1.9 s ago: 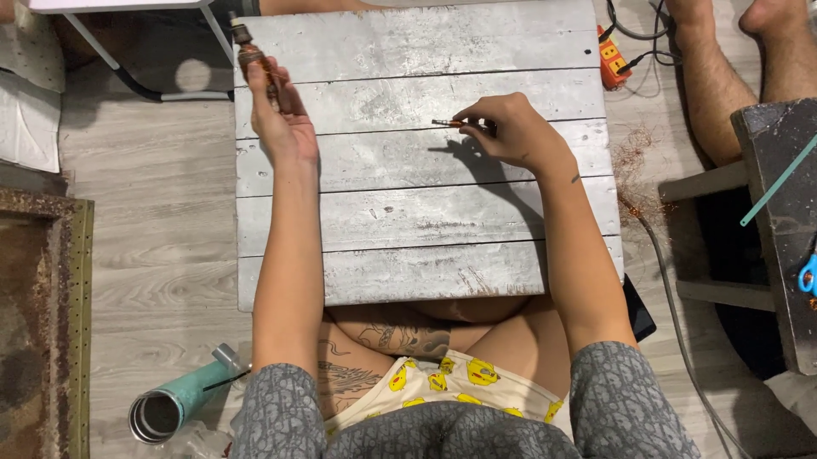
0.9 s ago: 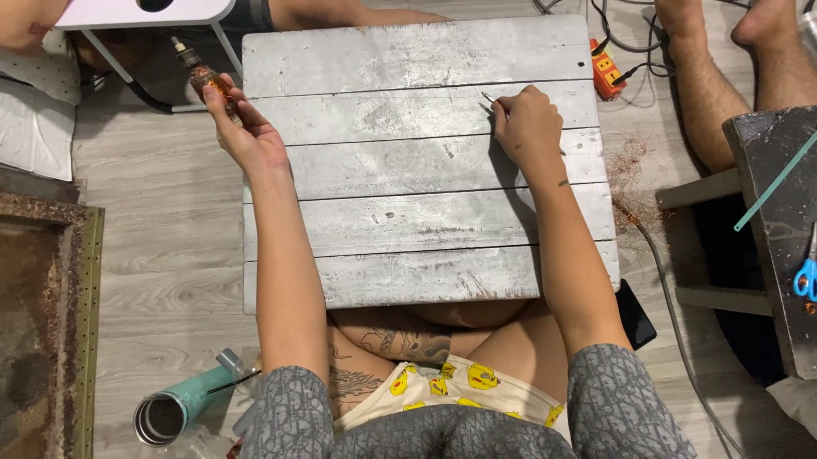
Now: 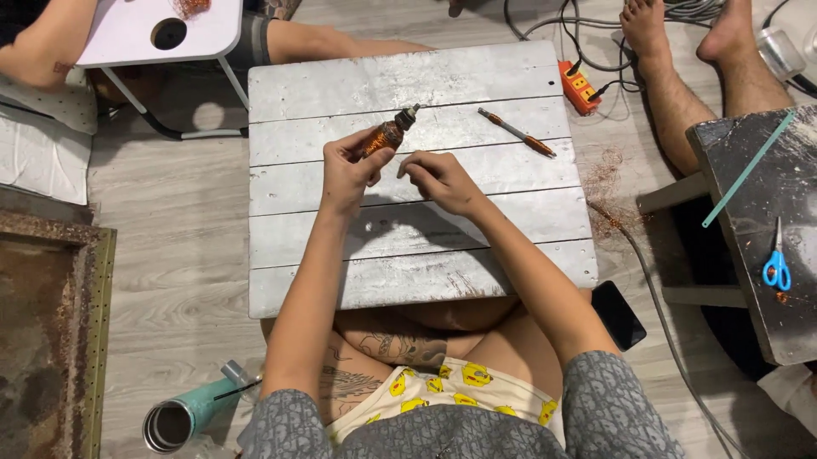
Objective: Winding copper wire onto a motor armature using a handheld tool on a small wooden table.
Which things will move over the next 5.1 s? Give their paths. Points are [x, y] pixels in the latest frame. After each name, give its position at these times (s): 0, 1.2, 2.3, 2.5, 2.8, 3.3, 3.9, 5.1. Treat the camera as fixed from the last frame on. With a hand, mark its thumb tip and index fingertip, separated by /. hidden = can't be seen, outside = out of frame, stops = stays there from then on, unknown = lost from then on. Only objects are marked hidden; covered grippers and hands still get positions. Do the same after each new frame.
copper-wound motor armature: [386, 138] [394, 128] [400, 145] [392, 130] [394, 141] [406, 174] [393, 137] [292, 97]
pen wrapped with copper wire: [517, 133] [517, 133] [517, 133] [517, 133] [517, 133] [517, 133] [517, 133] [434, 129]
left hand: [393, 150]/[384, 129] [399, 134]/[392, 123] [410, 150]/[404, 156] [395, 128]/[393, 136] [391, 142]/[396, 147] [403, 183]/[401, 179] [396, 139]/[395, 139] [287, 92]/[299, 100]
right hand: [409, 164]/[401, 178] [414, 147]/[413, 161] [420, 137]/[420, 141] [417, 144]/[414, 150] [420, 142]/[422, 153] [418, 134]/[417, 142] [414, 147]/[399, 147] [428, 140]/[422, 126]

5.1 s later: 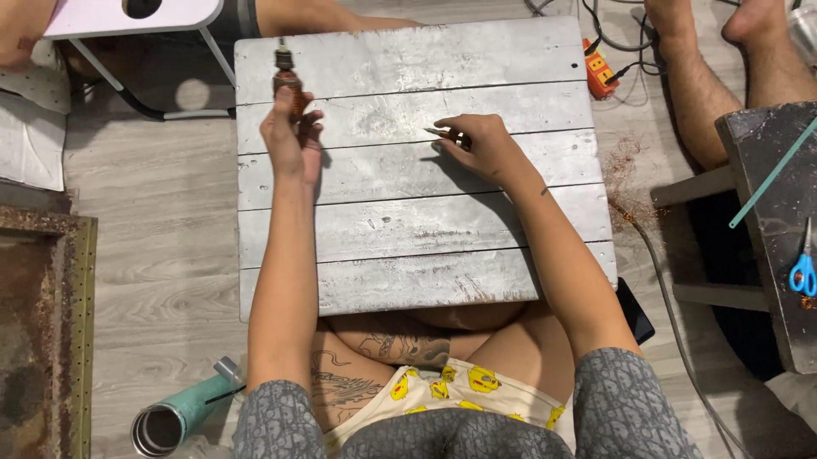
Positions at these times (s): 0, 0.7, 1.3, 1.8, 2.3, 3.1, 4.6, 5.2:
copper-wound motor armature: [288, 92] [273, 90] [207, 97] [184, 107] [193, 99] [201, 94] [400, 182] [408, 151]
pen wrapped with copper wire: [453, 136] [451, 131] [480, 115] [486, 110] [498, 110] [510, 109] [519, 115] [519, 115]
left hand: [283, 86]/[297, 94] [270, 86]/[282, 94] [196, 101]/[216, 92] [168, 112]/[185, 99] [185, 103]/[207, 97] [206, 97]/[214, 94] [392, 178]/[401, 176] [411, 155]/[403, 149]
right hand: [442, 141]/[436, 125] [452, 135]/[448, 129] [479, 118]/[474, 111] [484, 109]/[478, 115] [491, 110]/[498, 110] [507, 108]/[510, 104] [416, 169]/[424, 176] [426, 156]/[431, 159]

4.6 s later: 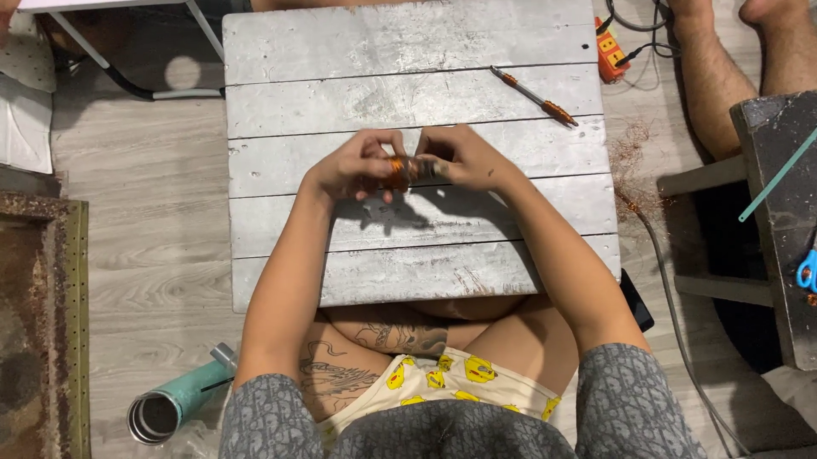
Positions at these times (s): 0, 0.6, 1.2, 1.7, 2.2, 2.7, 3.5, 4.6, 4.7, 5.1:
copper-wound motor armature: [400, 170] [407, 136] [401, 149] [404, 152] [395, 128] [411, 180] [399, 131] [402, 140] [399, 137] [373, 110]
pen wrapped with copper wire: [534, 96] [534, 96] [534, 96] [534, 96] [534, 96] [534, 96] [534, 96] [534, 96] [524, 102] [493, 123]
left hand: [391, 165]/[400, 163] [412, 141]/[403, 134] [395, 146]/[404, 141] [414, 161]/[407, 148] [391, 127]/[389, 119] [418, 188]/[414, 174] [394, 130]/[393, 120] [402, 145]/[398, 136] [399, 137]/[395, 129] [377, 105]/[379, 105]
right hand: [416, 156]/[424, 163] [427, 142]/[432, 145] [426, 152]/[428, 149] [426, 155]/[432, 157] [419, 153]/[421, 160] [431, 144]/[435, 147] [420, 146]/[421, 149] [416, 159]/[416, 157] [412, 158]/[412, 154] [415, 147]/[410, 136]

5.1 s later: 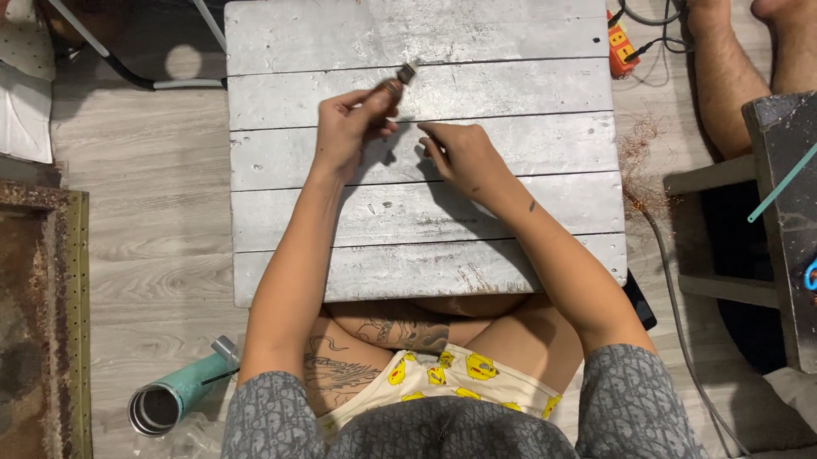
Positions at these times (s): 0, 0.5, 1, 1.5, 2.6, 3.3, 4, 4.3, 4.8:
copper-wound motor armature: [382, 99] [266, 68] [205, 84] [214, 74] [385, 97] [422, 162] [402, 113] [431, 167] [409, 108]
pen wrapped with copper wire: [502, 122] [476, 138] [499, 97] [515, 77] [554, 117] stops
left hand: [387, 95]/[388, 95] [255, 61]/[269, 53] [186, 86]/[202, 73] [200, 78]/[220, 68] [385, 97]/[386, 96] [424, 167]/[415, 151] [396, 100]/[405, 103] [426, 162]/[428, 156] [409, 101]/[403, 97]
right hand: [424, 139]/[419, 128] [467, 144]/[461, 134] [498, 95]/[487, 87] [516, 71]/[509, 70] [403, 155]/[397, 171] [430, 125]/[440, 129] [432, 134]/[429, 140] [445, 117]/[442, 126] [434, 128]/[434, 138]

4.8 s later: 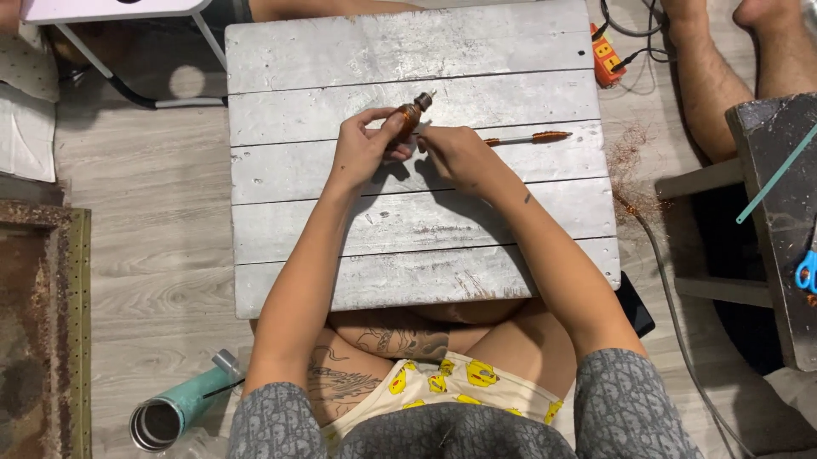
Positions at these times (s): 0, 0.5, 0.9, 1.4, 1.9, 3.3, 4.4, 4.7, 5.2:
copper-wound motor armature: [402, 122] [421, 164] [425, 172] [401, 121] [383, 108] [182, 101] [367, 79] [376, 93] [392, 134]
pen wrapped with copper wire: [523, 139] [523, 139] [523, 139] [523, 139] [523, 139] [492, 121] [549, 109] stops
left hand: [402, 116]/[396, 113] [417, 157]/[421, 149] [427, 174]/[426, 159] [399, 115]/[406, 117] [384, 97]/[393, 116] [165, 107]/[187, 90] [382, 81]/[382, 92] [384, 93]/[387, 101] [384, 122]/[391, 102]
right hand: [426, 141]/[427, 151] [431, 150]/[430, 145] [442, 139]/[438, 146] [422, 150]/[424, 152] [429, 141]/[429, 144] [496, 126]/[487, 117] [430, 121]/[428, 94] [405, 134]/[409, 139] [429, 142]/[427, 145]

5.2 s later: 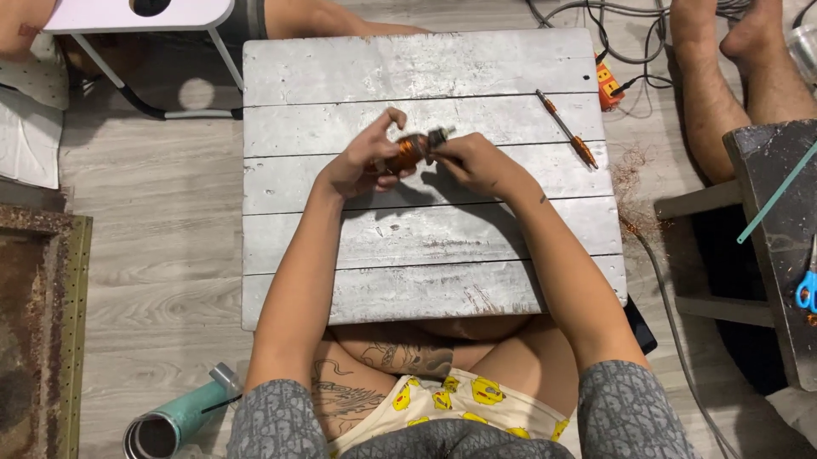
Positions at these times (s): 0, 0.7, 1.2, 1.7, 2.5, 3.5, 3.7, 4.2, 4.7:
copper-wound motor armature: [407, 152] [417, 140] [431, 171] [424, 145] [428, 185] [410, 131] [405, 126] [351, 99] [295, 94]
pen wrapped with copper wire: [566, 129] [566, 129] [566, 129] [566, 129] [566, 129] [566, 129] [487, 147] [433, 138] [462, 119]
left hand: [401, 141]/[406, 122] [421, 138]/[428, 135] [424, 167]/[426, 151] [427, 147]/[410, 135] [424, 187]/[423, 174] [431, 135]/[421, 131] [424, 130]/[418, 122] [354, 92]/[365, 95] [286, 88]/[303, 82]
right hand: [441, 160]/[439, 162] [439, 155]/[437, 161] [457, 160]/[444, 158] [443, 148]/[446, 150] [449, 154]/[436, 159] [433, 152]/[426, 149] [433, 148]/[426, 144] [437, 147]/[433, 138] [463, 128]/[451, 115]

